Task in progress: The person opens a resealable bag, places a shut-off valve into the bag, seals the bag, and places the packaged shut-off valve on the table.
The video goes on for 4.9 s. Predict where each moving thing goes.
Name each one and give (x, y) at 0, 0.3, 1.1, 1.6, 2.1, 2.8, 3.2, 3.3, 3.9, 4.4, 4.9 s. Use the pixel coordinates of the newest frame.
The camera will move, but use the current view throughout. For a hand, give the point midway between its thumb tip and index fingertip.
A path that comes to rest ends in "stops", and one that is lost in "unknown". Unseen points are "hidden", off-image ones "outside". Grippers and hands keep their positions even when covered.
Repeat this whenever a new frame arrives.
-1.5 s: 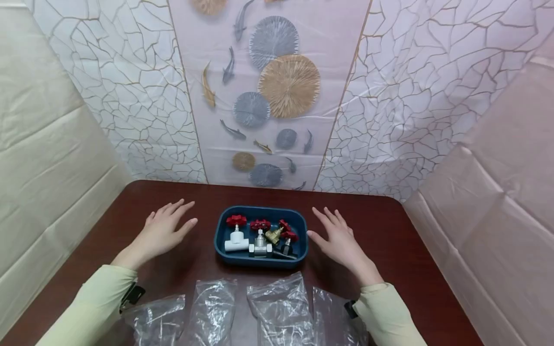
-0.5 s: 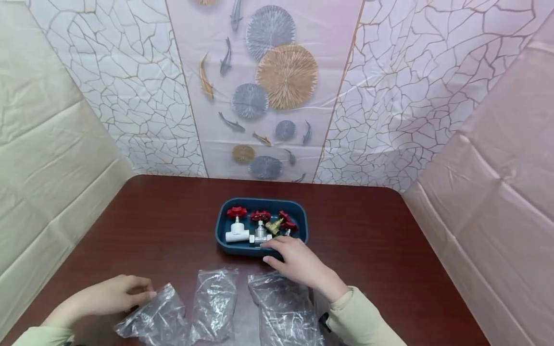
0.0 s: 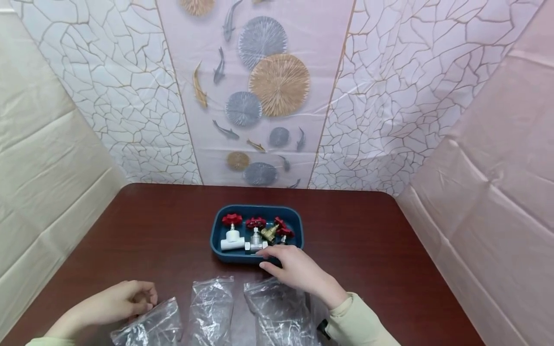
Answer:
clear resealable plastic bag: (151, 327) (158, 324) (155, 288) (194, 234) (230, 234) (236, 218) (240, 226) (240, 227) (226, 223) (225, 223) (211, 230)
left hand: (160, 305) (161, 308) (159, 260) (193, 216) (239, 217) (241, 229) (239, 229) (237, 226) (204, 232) (206, 229) (197, 226)
right hand: (264, 259) (267, 259) (271, 252) (263, 239) (239, 224) (239, 230) (243, 230) (245, 231) (258, 232) (254, 230) (268, 209)

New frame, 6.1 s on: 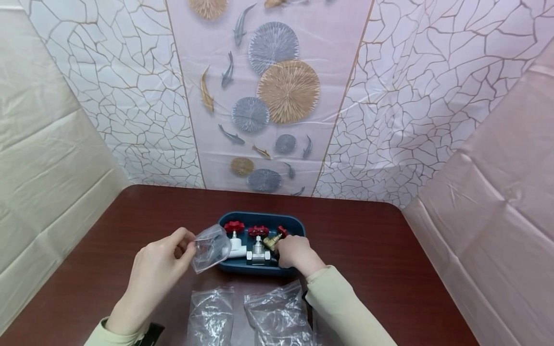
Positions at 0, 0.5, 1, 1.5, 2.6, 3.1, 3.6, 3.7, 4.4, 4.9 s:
clear resealable plastic bag: (210, 247) (210, 250) (209, 250) (207, 250) (210, 251) (211, 251) (211, 249) (212, 250) (213, 251) (221, 258)
black shut-off valve with red handwheel: (277, 259) (277, 259) (275, 261) (277, 260) (282, 252) (282, 243) (268, 231) (264, 230) (222, 256) (219, 265)
left hand: (200, 242) (199, 244) (198, 245) (196, 244) (201, 244) (202, 243) (203, 242) (203, 242) (213, 242) (220, 247)
right hand: (284, 257) (285, 258) (285, 257) (281, 257) (286, 250) (286, 241) (271, 231) (266, 231) (228, 257) (225, 263)

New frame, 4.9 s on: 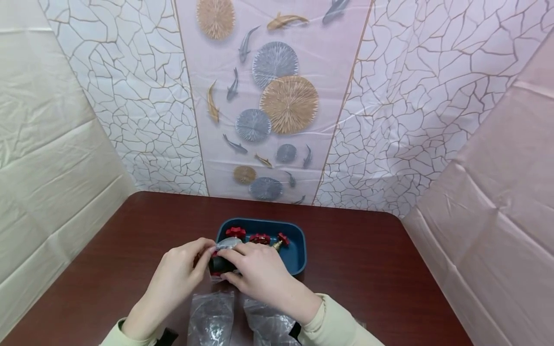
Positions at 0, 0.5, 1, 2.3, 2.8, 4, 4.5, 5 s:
clear resealable plastic bag: (222, 258) (223, 264) (224, 270) (231, 295) (239, 305) stops
black shut-off valve with red handwheel: (221, 264) (222, 268) (223, 269) (228, 295) (237, 307) stops
left hand: (222, 248) (225, 251) (224, 253) (230, 267) (239, 285) (224, 302) stops
right hand: (227, 263) (229, 266) (231, 268) (247, 280) (259, 283) (266, 276) (259, 285) (262, 284)

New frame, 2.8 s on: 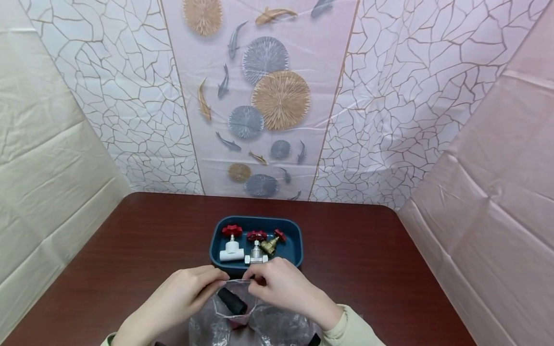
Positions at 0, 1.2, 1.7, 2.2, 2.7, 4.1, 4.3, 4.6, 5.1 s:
clear resealable plastic bag: (235, 302) (235, 300) (234, 297) (235, 300) (233, 293) (239, 292) stops
black shut-off valve with red handwheel: (233, 305) (235, 303) (235, 301) (237, 304) (235, 298) (240, 296) stops
left hand: (234, 282) (220, 299) (219, 295) (218, 297) (212, 282) (221, 276) (220, 275) (220, 274) (228, 274)
right hand: (254, 280) (261, 273) (254, 282) (257, 280) (261, 273) (269, 272) stops

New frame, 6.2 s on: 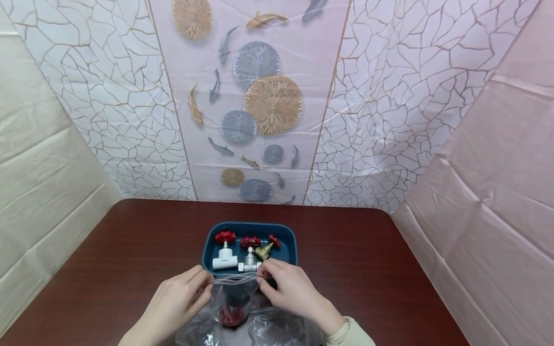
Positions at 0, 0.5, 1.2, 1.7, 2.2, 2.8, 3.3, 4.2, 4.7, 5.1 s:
right hand: (262, 277) (232, 283) (228, 282) (231, 282) (237, 282) (242, 283) (247, 281) (259, 278) stops

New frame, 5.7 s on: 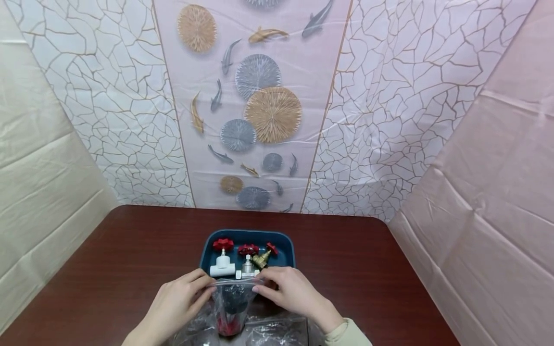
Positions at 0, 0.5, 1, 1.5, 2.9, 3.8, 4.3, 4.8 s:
clear resealable plastic bag: (232, 307) (230, 297) (189, 273) (168, 285) (167, 292) (163, 290) stops
black shut-off valve with red handwheel: (232, 311) (229, 302) (191, 278) (171, 289) (168, 294) stops
clear resealable plastic bag: (198, 335) (198, 335) (198, 335) (198, 335) (198, 335) (205, 324) (199, 322) (202, 317)
left hand: (223, 287) (218, 277) (175, 255) (153, 270) (165, 282) outside outside outside
right hand: (260, 285) (259, 277) (221, 261) (196, 267) (197, 277) (229, 333) outside (234, 345)

